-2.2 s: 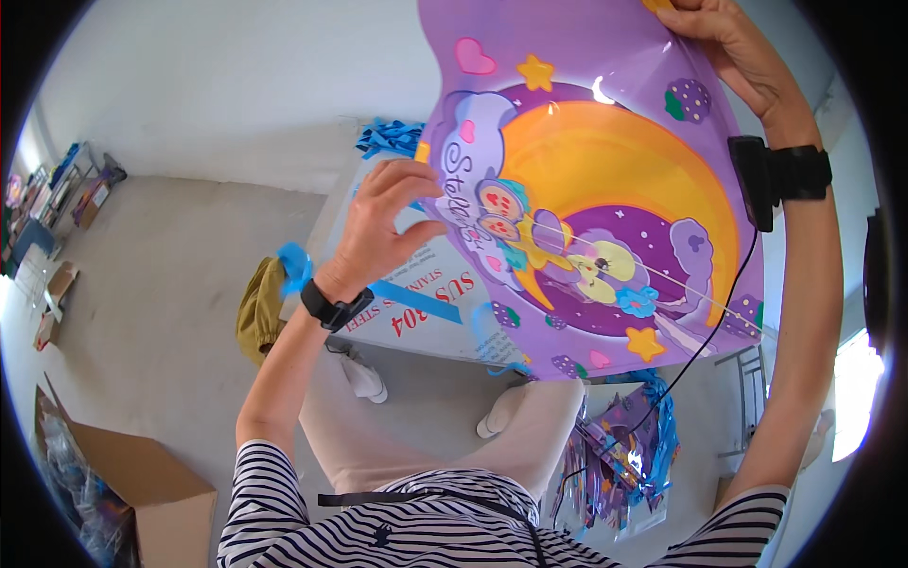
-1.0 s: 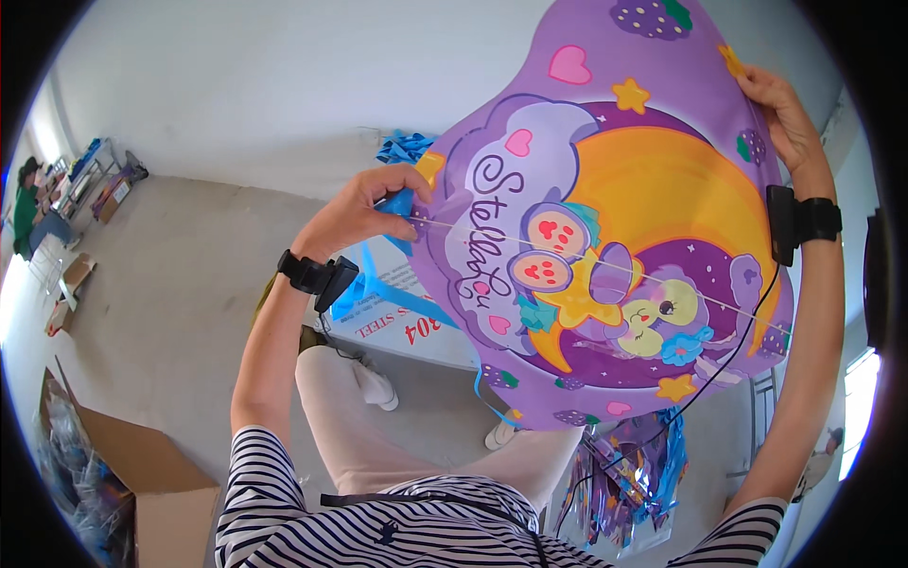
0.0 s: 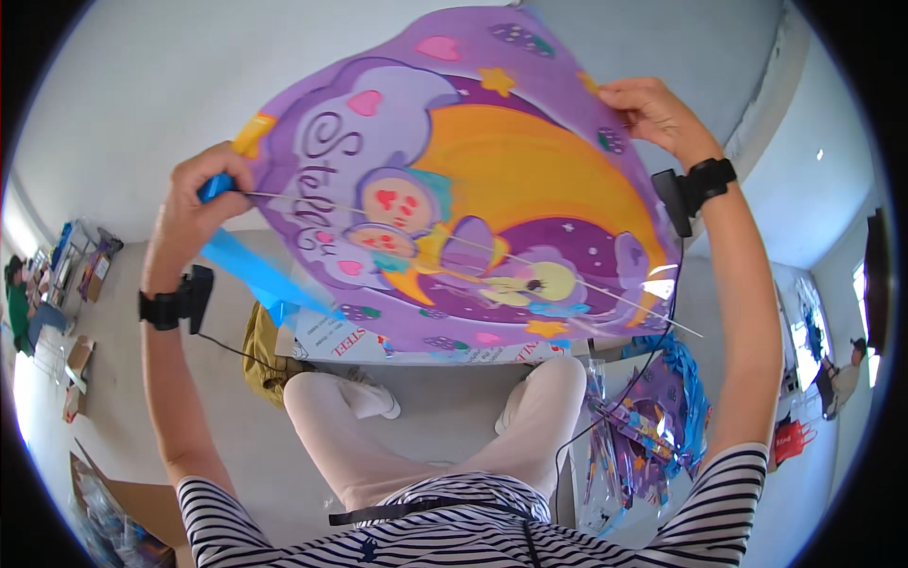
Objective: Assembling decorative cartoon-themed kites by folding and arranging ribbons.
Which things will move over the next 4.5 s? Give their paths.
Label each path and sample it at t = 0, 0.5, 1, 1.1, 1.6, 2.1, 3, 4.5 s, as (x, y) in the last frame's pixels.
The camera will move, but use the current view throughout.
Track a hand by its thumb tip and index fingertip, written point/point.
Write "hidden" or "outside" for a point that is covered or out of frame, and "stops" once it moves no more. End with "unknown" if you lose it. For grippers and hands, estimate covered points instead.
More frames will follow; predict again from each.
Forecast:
purple cartoon kite with blue ribbon tails: (461, 206) (393, 254) (400, 261) (399, 260) (425, 251) (419, 254) (416, 245) (447, 252)
thin white kite rod: (475, 244) (421, 208) (420, 211) (421, 211) (430, 201) (440, 209) (431, 190) (398, 203)
left hand: (241, 202)/(238, 191) (196, 185)/(191, 175) (198, 190)/(194, 181) (194, 196)/(191, 185) (194, 210)/(193, 198) (207, 211)/(206, 200) (228, 227)/(223, 216) (198, 304)/(204, 276)
right hand: (605, 95)/(595, 96) (658, 222)/(631, 218) (564, 295)/(558, 265) (561, 285)/(556, 261) (586, 263)/(590, 269) (616, 246)/(599, 243) (638, 200)/(630, 206) (719, 153)/(715, 155)

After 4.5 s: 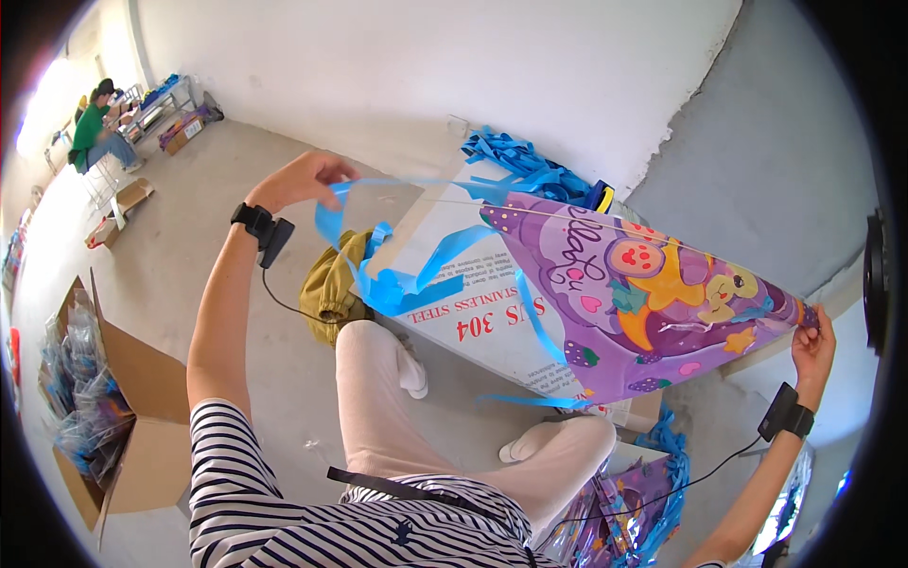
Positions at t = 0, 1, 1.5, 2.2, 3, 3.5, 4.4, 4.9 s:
purple cartoon kite with blue ribbon tails: (645, 291) (640, 303) (600, 271) (596, 266) (579, 236) (586, 222) (599, 221) (606, 221)
thin white kite rod: (624, 227) (641, 249) (607, 221) (620, 216) (598, 172) (595, 170) (589, 143) (586, 128)
small clear plastic scrap: hidden hidden hidden (599, 301) (599, 301) (607, 251) (207, 354) hidden
left hand: (338, 206)/(358, 183) (573, 262)/(573, 245) (522, 209)/(521, 201) (511, 183)/(508, 173) (483, 140)/(482, 130) (598, 252)/(587, 249) (204, 355)/(198, 345) (381, 142)/(395, 107)
right hand: (823, 308)/(820, 308) (810, 289)/(805, 290) (790, 302)/(776, 300) (713, 295)/(714, 287) (697, 235)/(696, 236) (688, 237)/(687, 238) unknown

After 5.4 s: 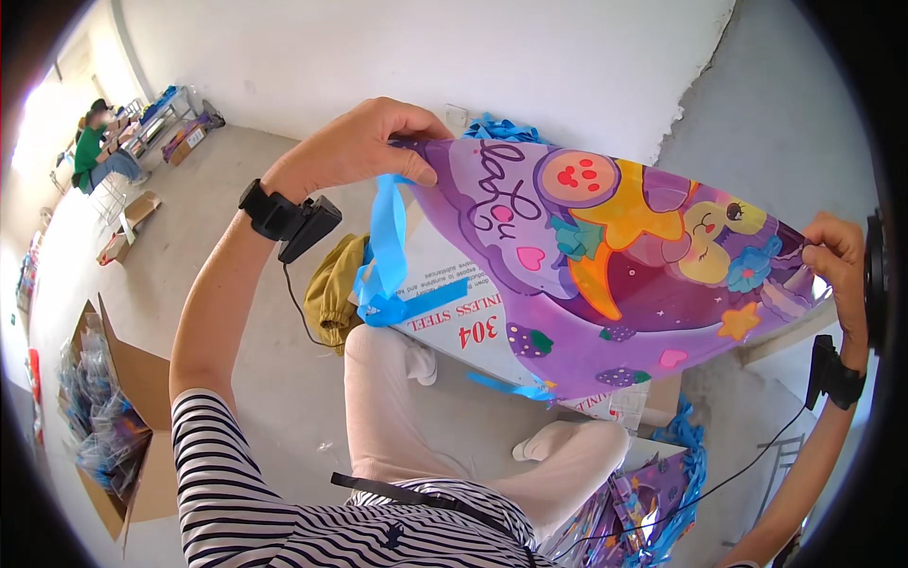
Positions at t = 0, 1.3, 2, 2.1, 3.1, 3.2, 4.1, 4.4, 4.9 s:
purple cartoon kite with blue ribbon tails: (624, 256) (552, 167) (528, 272) (530, 267) (523, 288) (519, 284) (523, 294) (532, 295) (534, 297)
thin white kite rod: (624, 160) hidden (514, 306) (514, 302) (499, 340) (493, 339) (499, 342) (516, 341) (516, 344)
left hand: (434, 179)/(451, 149) (406, 170)/(420, 162) (434, 311)/(434, 315) (432, 299)/(443, 312) (295, 175)/(288, 180) (282, 173)/(271, 173) (456, 322)/(461, 306) (515, 355)/(527, 343) (513, 351)/(520, 348)
right hand: (811, 254)/(810, 254) (645, 254)/(655, 230) (606, 328)/(605, 321) (612, 323)/(611, 316) (591, 368)/(594, 360) (585, 369)/(588, 361) (575, 380)/(583, 366) (620, 393)/(627, 382) (616, 390)/(615, 382)

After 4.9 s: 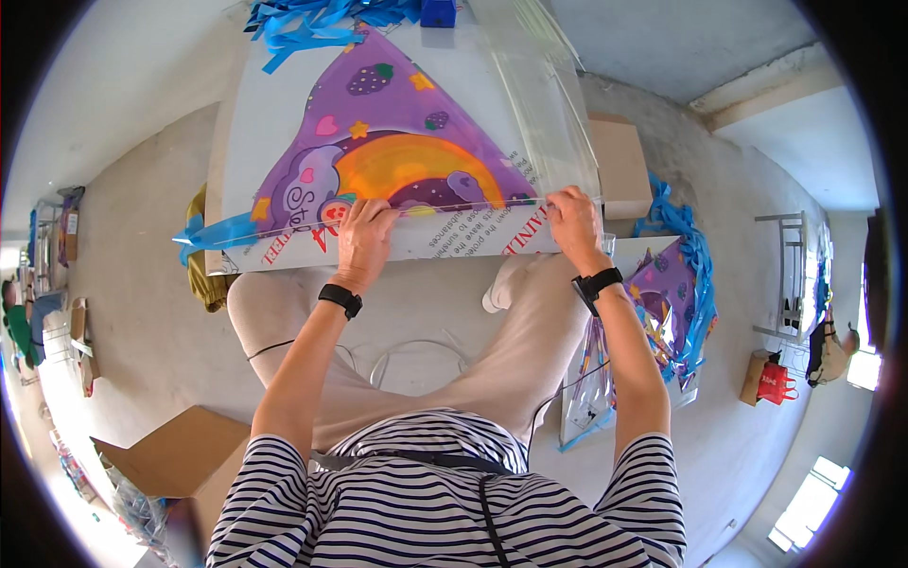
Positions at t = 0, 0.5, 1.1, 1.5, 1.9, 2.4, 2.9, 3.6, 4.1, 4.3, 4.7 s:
purple cartoon kite with blue ribbon tails: (383, 145) (382, 142) (384, 142) (379, 149) (370, 150) (374, 148) (366, 155) (368, 149) (380, 142) (378, 144) (373, 146)
thin white kite rod: (390, 212) (389, 209) (384, 209) (375, 214) (368, 216) (369, 215) (359, 218) (363, 215) (378, 211) stops
left hand: (389, 222)/(395, 215) (390, 220)/(395, 214) (391, 218)/(396, 208) (395, 234)/(400, 219) (393, 255)/(397, 237) (390, 252)/(395, 234) (394, 251)/(398, 233) (382, 240)/(388, 217) (379, 233)/(386, 217) stops
right hand: (554, 208)/(548, 199) (555, 207)/(549, 197) (545, 202)/(545, 201) (545, 205)/(545, 203) (541, 204)/(545, 203) (543, 204)/(546, 203) (532, 205)/(528, 204) (534, 211)/(528, 204) (578, 247)/(581, 231) (541, 239)/(541, 218) (520, 231)/(511, 205)

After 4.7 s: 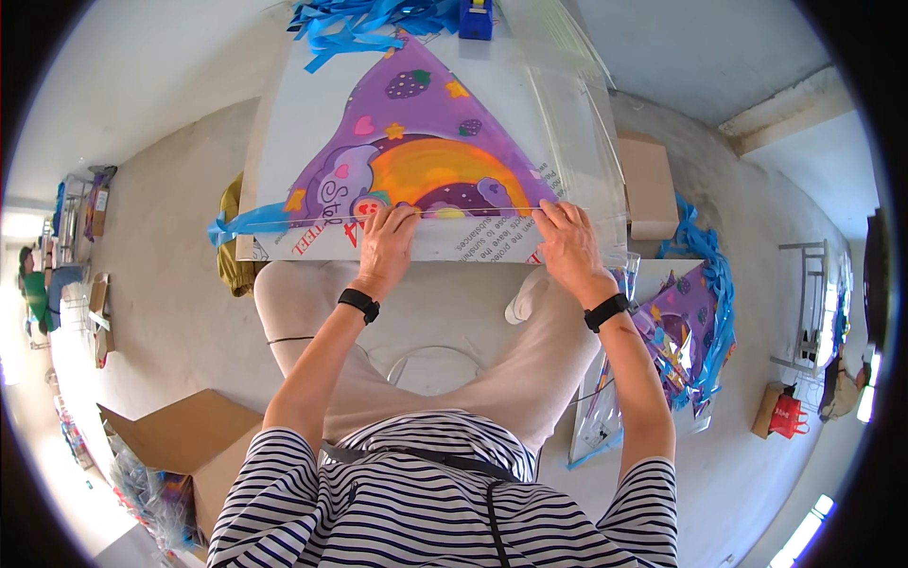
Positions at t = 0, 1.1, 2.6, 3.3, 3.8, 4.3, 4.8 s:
left hand: (409, 232)/(418, 217) (396, 225)/(398, 213) (387, 223)/(388, 212) (381, 217)/(383, 210) (380, 201)/(383, 199) (383, 205)/(393, 196) (386, 205)/(387, 192)
right hand: (546, 241)/(538, 215) (476, 219)/(472, 212) (479, 221)/(477, 220) (474, 211)/(474, 211) (475, 198)/(483, 192) (481, 195)/(490, 188) (483, 193)/(494, 186)

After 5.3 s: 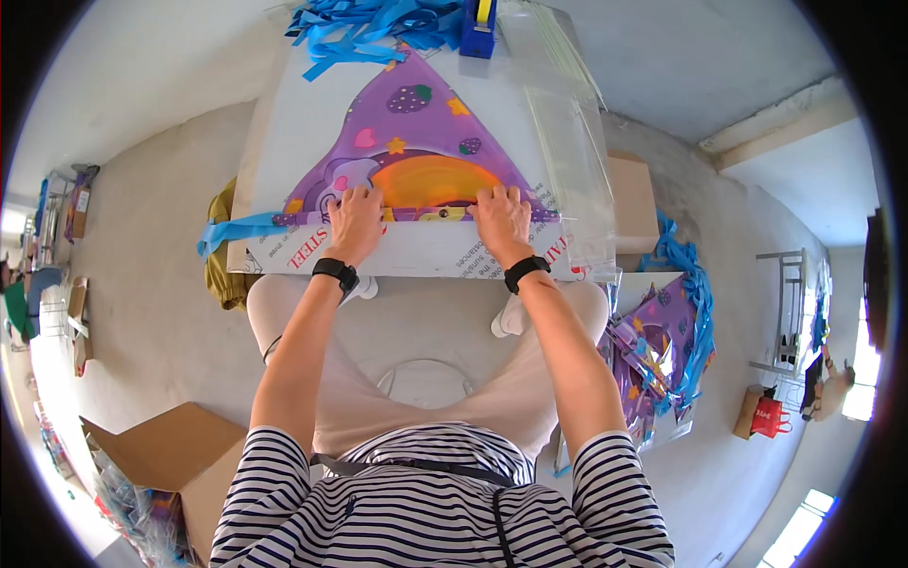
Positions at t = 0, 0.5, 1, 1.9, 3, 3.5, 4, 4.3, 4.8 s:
purple cartoon kite with blue ribbon tails: (411, 153) (414, 155) (409, 153) (403, 165) stops
left hand: (376, 212)/(377, 204) (375, 211)/(375, 205) (371, 213)/(371, 204) (376, 243)/(380, 231) (404, 274)/(413, 259) (388, 249)/(394, 230) stops
right hand: (472, 209)/(484, 201) (470, 209)/(483, 203) (466, 209)/(479, 200) (485, 238)/(491, 229) (461, 263)/(459, 230) stops

